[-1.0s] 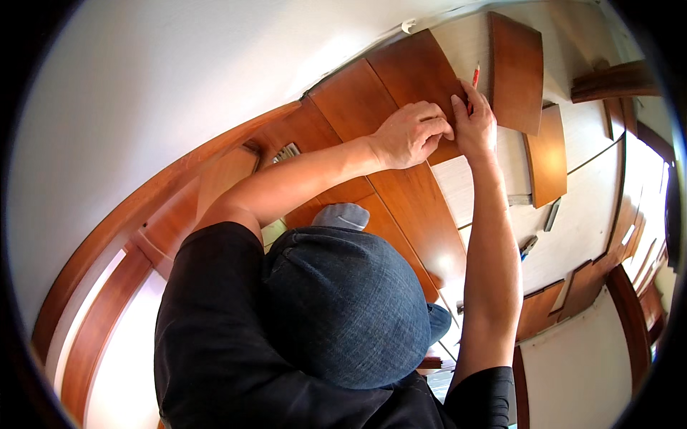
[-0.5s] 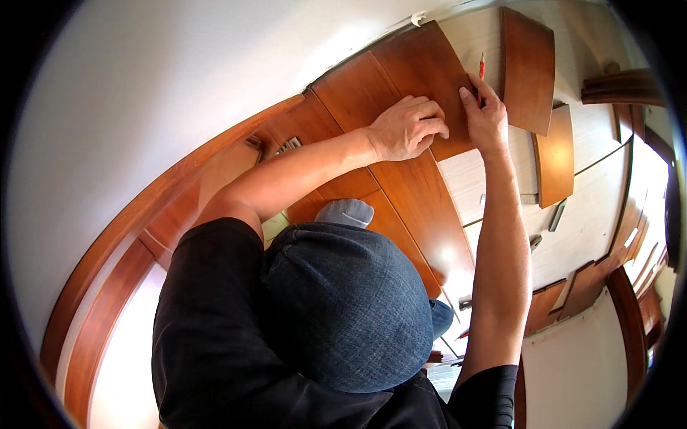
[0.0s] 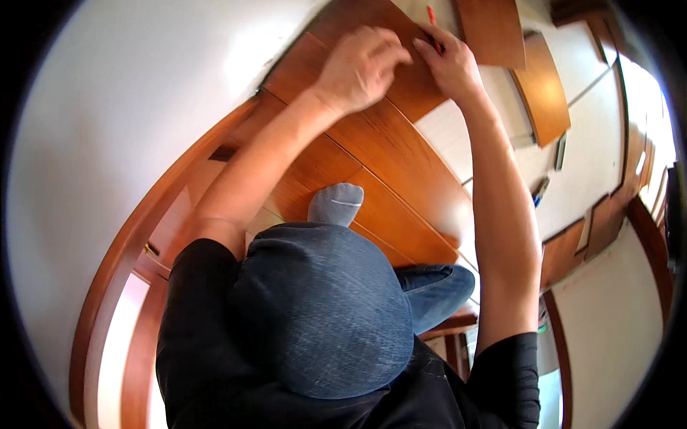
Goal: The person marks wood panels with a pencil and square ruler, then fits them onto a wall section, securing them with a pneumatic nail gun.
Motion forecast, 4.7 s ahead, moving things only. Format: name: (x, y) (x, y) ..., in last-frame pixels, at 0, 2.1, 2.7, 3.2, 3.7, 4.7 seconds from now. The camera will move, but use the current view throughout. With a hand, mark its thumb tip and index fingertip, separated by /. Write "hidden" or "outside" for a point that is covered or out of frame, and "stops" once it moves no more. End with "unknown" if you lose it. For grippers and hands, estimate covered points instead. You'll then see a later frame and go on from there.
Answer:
short wide wood panel: (386, 48) (402, 66) (402, 61) (391, 55) (392, 48) (392, 48)
red pencil: (433, 19) (478, 74) (476, 67) (489, 118) (491, 284) (500, 225)
left hand: (391, 61)/(405, 59) (403, 34)/(411, 16) (412, 46)/(425, 32) (407, 69)/(422, 41) (354, 140)/(366, 107) (311, 145)/(340, 117)
right hand: (418, 42)/(422, 28) (431, 89)/(456, 77) (432, 88)/(458, 74) (447, 126)/(474, 109) (477, 276)/(487, 272) (481, 169)/(506, 172)

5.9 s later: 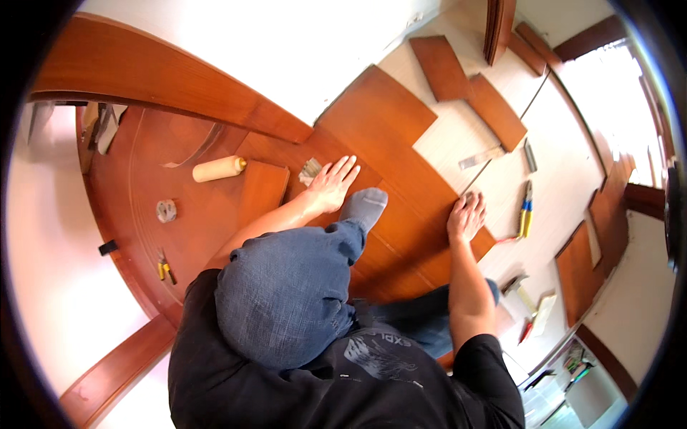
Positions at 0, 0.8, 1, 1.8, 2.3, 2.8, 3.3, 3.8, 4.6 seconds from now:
metal square ruler: (483, 157) (483, 157) (483, 157) (483, 157) (483, 157) (483, 157) (483, 157) (483, 157) (540, 177)
white rectangular block: (544, 313) (544, 313) (544, 313) (544, 313) (544, 313) (544, 313) (544, 313) (538, 303) (552, 247)
left hand: (341, 187)/(356, 165) (347, 191)/(359, 166) (340, 193)/(355, 167) (335, 192)/(350, 164) (336, 193)/(352, 165) (336, 193)/(352, 165) (332, 195)/(351, 164) (371, 174)/(379, 153) (521, 194)/(532, 192)
right hand: (463, 197)/(475, 192) (465, 200)/(476, 196) (461, 199)/(474, 194) (458, 197)/(470, 191) (460, 199)/(472, 194) (460, 199)/(473, 194) (502, 217)/(514, 208) (527, 313)/(546, 309) (540, 256)/(568, 239)

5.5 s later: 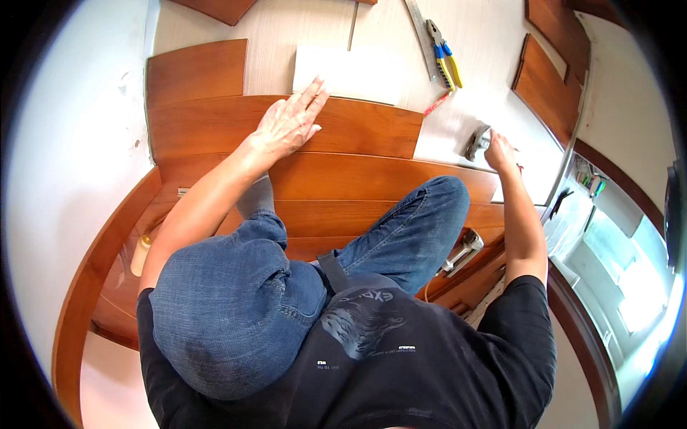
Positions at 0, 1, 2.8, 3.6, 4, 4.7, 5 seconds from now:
metal square ruler: (420, 34) (420, 34) (420, 34) (420, 34) (420, 34) (420, 34) (428, 15)
claw hammer: (486, 144) hidden (405, 28) (414, 42) (474, 129) (500, 159) (500, 159)
blue and yellow pliers: (443, 55) (443, 55) (443, 55) (443, 55) (443, 55) (443, 55) (455, 67)
left hand: (314, 123)/(326, 89) (311, 138)/(324, 95) (300, 136)/(306, 98) (307, 136)/(316, 105) (254, 155)/(257, 127) (259, 114)/(261, 93) (291, 92)/(300, 66)
right hand: (492, 145)/(491, 136) (400, 20)/(402, 17) (413, 40)/(418, 35) (414, 57)/(420, 43) (469, 138)/(477, 138) (467, 102)/(473, 94) (428, 52)/(437, 38)

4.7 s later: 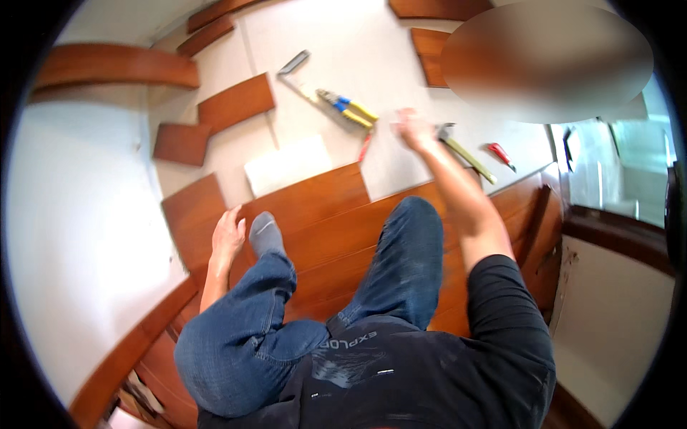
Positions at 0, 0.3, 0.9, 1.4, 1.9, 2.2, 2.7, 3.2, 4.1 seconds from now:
red pencil: (366, 146) (366, 146) (366, 146) (400, 147) (402, 127) stops
metal square ruler: (302, 91) (306, 92) (372, 79) (375, 85) stops
white rectangular block: (288, 166) (288, 166) (288, 166) (288, 166) (288, 166) (288, 166) (281, 166) (414, 113) (417, 123)
blue and yellow pliers: (346, 107) (354, 108) (420, 101) (411, 96) stops
rectangular wood offcut: (236, 103) (236, 103) (236, 103) (243, 106) (208, 83) (177, 146) (172, 156) stops
left hand: (244, 221)/(240, 207) (256, 197)/(253, 177) (266, 171)/(263, 148) (240, 132)/(237, 91) (217, 122)/(184, 88) (193, 165)/(160, 152) (215, 249)/(207, 236) (289, 361)/(257, 371) (283, 373)/(245, 370)
right hand: (399, 126)/(401, 116) (338, 112)/(338, 96) (394, 108)/(393, 92) (412, 149)/(407, 147) (408, 171)/(408, 157) (405, 196)/(406, 180) (311, 164)/(302, 135) (425, 112)/(430, 113) (413, 180)/(420, 163)

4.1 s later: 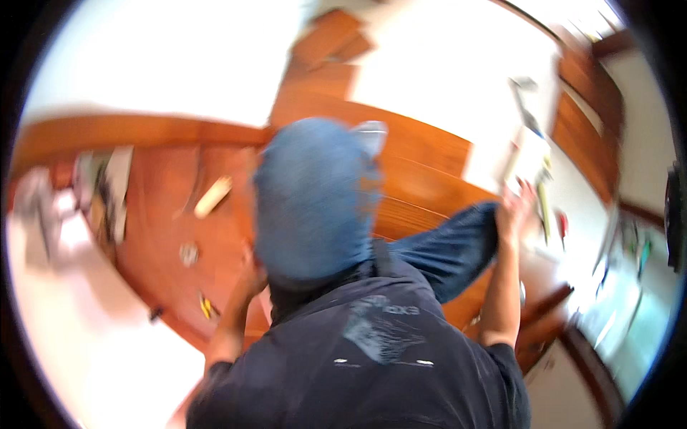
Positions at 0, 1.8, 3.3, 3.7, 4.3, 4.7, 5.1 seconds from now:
long wood plank: hidden (475, 56) (451, 97) (453, 88) (473, 46) (474, 48) (474, 41)
right hand: (507, 187)/(519, 180) (486, 78)/(493, 73) (464, 130)/(474, 131) (467, 136)/(474, 133) (468, 136)/(475, 139) stops

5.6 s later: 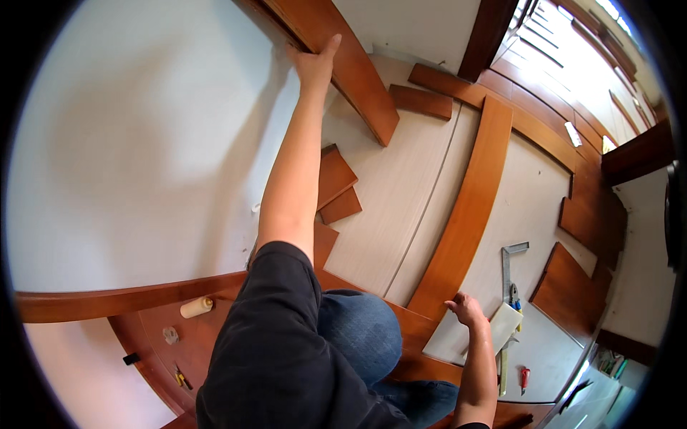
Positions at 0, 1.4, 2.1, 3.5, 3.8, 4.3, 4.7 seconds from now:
stack of long wood planks: (327, 45) (485, 204) (476, 192) (453, 324) (449, 324) (446, 321) (443, 304)
long wood plank: hidden hidden hidden (442, 117) (430, 116) (425, 121) (424, 121)
left hand: (336, 40)/(302, 41) (430, 238)/(410, 191) (399, 211)/(400, 179) (452, 135)/(454, 132) (429, 123)/(432, 121) (417, 123)/(419, 124) (425, 128)/(426, 135)
right hand: (446, 303)/(454, 302) (546, 255)/(575, 205) (490, 242)/(512, 204) (499, 357)/(492, 341) (502, 358)/(490, 341) (498, 359)/(486, 347) (495, 360)/(492, 359)

